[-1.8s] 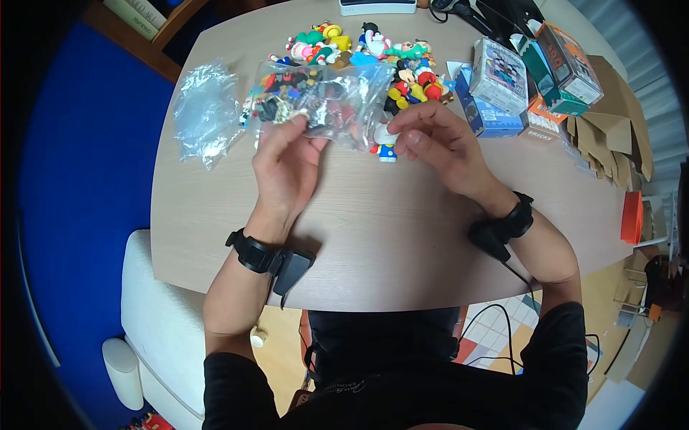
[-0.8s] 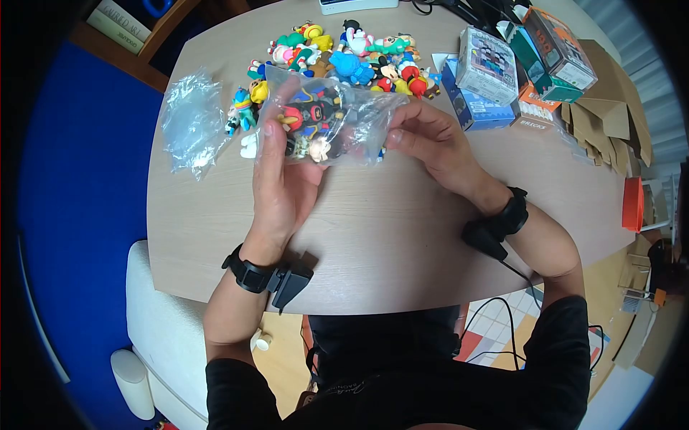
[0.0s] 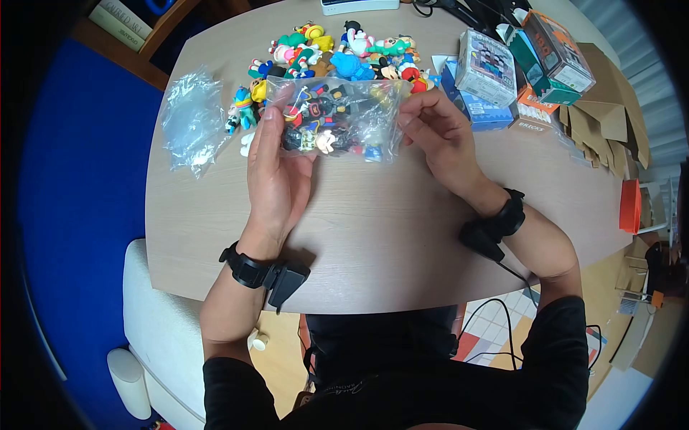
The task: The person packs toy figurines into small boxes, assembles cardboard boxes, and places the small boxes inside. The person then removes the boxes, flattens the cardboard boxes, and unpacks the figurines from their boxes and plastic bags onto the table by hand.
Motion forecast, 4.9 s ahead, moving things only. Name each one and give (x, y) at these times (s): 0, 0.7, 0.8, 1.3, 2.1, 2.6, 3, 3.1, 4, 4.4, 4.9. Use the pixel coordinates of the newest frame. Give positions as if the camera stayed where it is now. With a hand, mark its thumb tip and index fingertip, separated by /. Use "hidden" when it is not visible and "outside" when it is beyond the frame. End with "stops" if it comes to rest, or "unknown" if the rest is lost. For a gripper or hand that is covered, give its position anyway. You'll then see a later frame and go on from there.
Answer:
clear plastic zip bag: (336, 118) (321, 110) (338, 118) (355, 124) (359, 130) (358, 125) (276, 99) (267, 100) (324, 121) (355, 136) (339, 121)
black and red warrior figurine: (318, 109) (300, 101) (313, 110) (327, 121) (346, 125) (364, 125) (389, 105) (391, 98) (363, 84) stops
black-haired figurine with green patterned top: (318, 141) (297, 139) (310, 144) (323, 153) (342, 155) (344, 152) (264, 125) (257, 125) (318, 145) (345, 154) (372, 140)
left hand: (265, 109)/(294, 87) (239, 111)/(270, 77) (255, 111)/(286, 81) (274, 115)/(307, 88) (296, 120)/(328, 99) (306, 117)/(333, 118) (220, 104)/(243, 96) (215, 107)/(235, 94) (258, 113)/(293, 110) (304, 118)/(327, 113) (294, 111)/(318, 108)
right hand: (402, 124)/(398, 106) (389, 135)/(374, 122) (389, 139)/(371, 120) (400, 148)/(392, 147) (388, 144)/(376, 129) (390, 138)/(380, 121) (414, 109)/(411, 118) (418, 105)/(413, 113) (391, 137)/(380, 134) (379, 161)/(363, 143) (382, 153)/(374, 129)

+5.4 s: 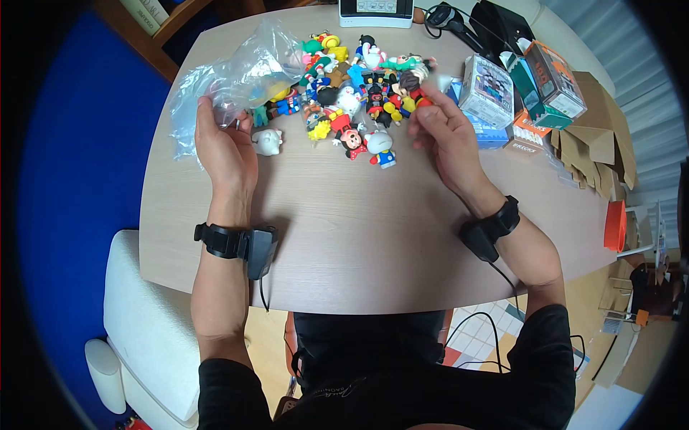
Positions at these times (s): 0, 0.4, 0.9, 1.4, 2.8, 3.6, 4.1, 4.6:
clear plastic zip bag: (254, 70) (214, 69) (210, 109) (208, 103) (207, 111) stops
clear plastic zip bag: (333, 114) (333, 114) (333, 114) (333, 114) (342, 81) (362, 154) (365, 182) (377, 198)
white bunny figurine: (348, 100) (348, 100) (348, 100) (348, 100) (335, 79) (346, 157) (358, 175) (363, 174)
red and white toy sneaker: (340, 124) (340, 124) (340, 124) (340, 124) (342, 98) (353, 190) (352, 200) (355, 199)
yellow-haired Naruto figurine: (320, 126) (320, 126) (320, 126) (320, 126) (334, 111) (333, 200) (327, 207) (332, 207)
left hand: (203, 99)/(223, 86) (194, 97)/(179, 88) (197, 121)/(196, 123) (231, 120)/(219, 104) (326, 54)/(320, 48) (355, 109)/(342, 71) (365, 128)/(359, 117) (379, 176)/(371, 184)
right hand: (431, 103)/(423, 87) (406, 131)/(400, 103) (401, 135)/(393, 107) (398, 140)/(391, 114) (391, 148)/(380, 136) (407, 143)/(391, 150) (390, 180)/(389, 186) (385, 201)/(385, 196)

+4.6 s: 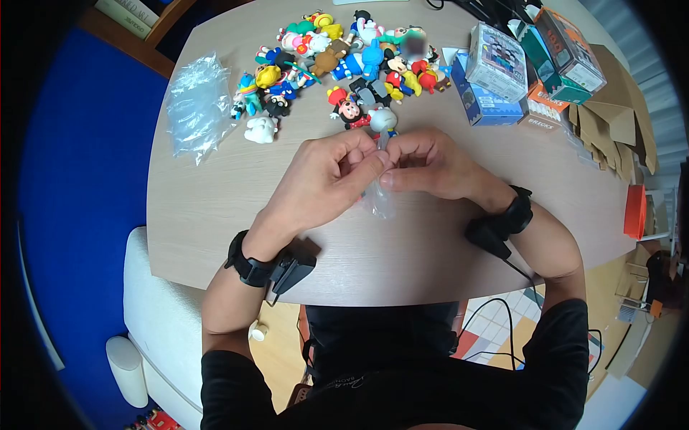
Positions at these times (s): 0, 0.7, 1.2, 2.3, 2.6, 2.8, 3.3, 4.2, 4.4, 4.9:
clear plastic zip bag: (377, 183) (374, 166) (385, 178) (370, 163) (367, 170) (366, 174) (353, 171) (365, 162) (366, 171) (347, 151)
white bunny figurine: (359, 158) (367, 157) hidden (366, 152) (362, 159) (368, 164) (342, 64) stops
red and white toy sneaker: (351, 186) (356, 184) hidden (356, 183) (366, 199) (358, 204) (335, 201) (355, 171) (358, 177) (364, 159)
yellow-haired Naruto figurine: (327, 196) (335, 195) hidden (336, 194) (345, 208) (332, 216) (319, 216) (328, 193) (331, 198) (302, 179)
left hand: (377, 159)/(370, 168) (362, 140)/(362, 146) (382, 162)/(377, 168) (359, 143)/(349, 129) (365, 191)/(365, 168) (355, 204)/(361, 182) (329, 204)/(350, 179) (346, 162)/(352, 113) (350, 164)/(358, 117) (328, 143)/(332, 110)
right hand: (386, 186)/(386, 181) (405, 146)/(403, 148) (389, 172)/(386, 154) (379, 174)/(372, 134) (379, 188)/(369, 142) (382, 188)/(370, 144) (409, 110)/(396, 84) (380, 181)/(362, 148) (377, 193)/(354, 150) (381, 172)/(378, 137)

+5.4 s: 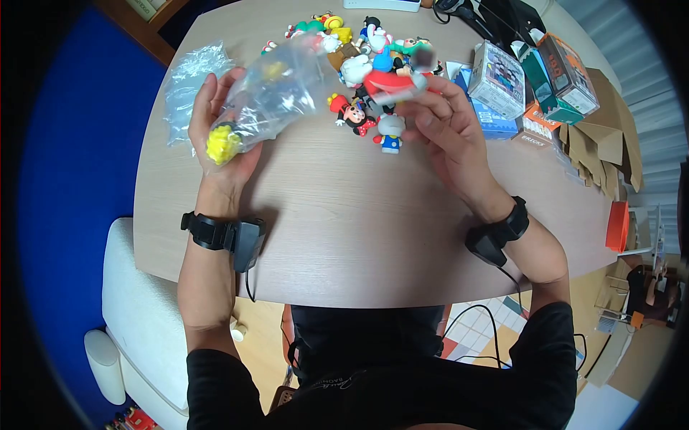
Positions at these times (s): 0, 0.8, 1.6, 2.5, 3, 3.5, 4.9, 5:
clear plastic zip bag: (271, 97) (370, 172) (396, 123) (375, 151) (357, 146) (366, 174) (303, 103) (334, 118)
red and white toy sneaker: (395, 86) (352, 84) stops
yellow-haired Naruto figurine: (225, 141) (322, 190) (344, 130) (341, 163) (345, 164) (379, 184) (372, 60) (372, 60)
left hand: (205, 81)/(238, 72) (339, 121)/(333, 97) (333, 111)/(351, 124) (321, 138)/(323, 144) (296, 125)/(302, 139) (299, 159)/(335, 149) (220, 81)/(248, 68) (253, 91)/(282, 77)
right hand: (417, 118)/(420, 88) (378, 199)/(359, 179) (409, 146)/(399, 129) (384, 187)/(370, 165) (385, 188)/(371, 165) (403, 164)/(376, 145) (406, 143)/(383, 119) (412, 148)/(386, 124)

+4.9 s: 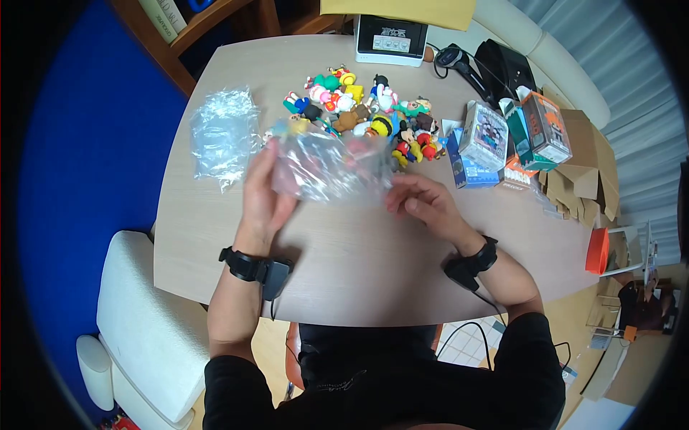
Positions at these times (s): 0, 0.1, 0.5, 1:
clear plastic zip bag: (332, 168) (354, 180) (370, 194) (333, 144)
left hand: (263, 142)/(287, 133) (291, 154)/(313, 141) (345, 181)/(338, 169) (294, 149)/(291, 152)
right hand: (407, 200)/(390, 179) (411, 205)/(392, 183) (400, 199)/(391, 186) (412, 179)/(407, 170)

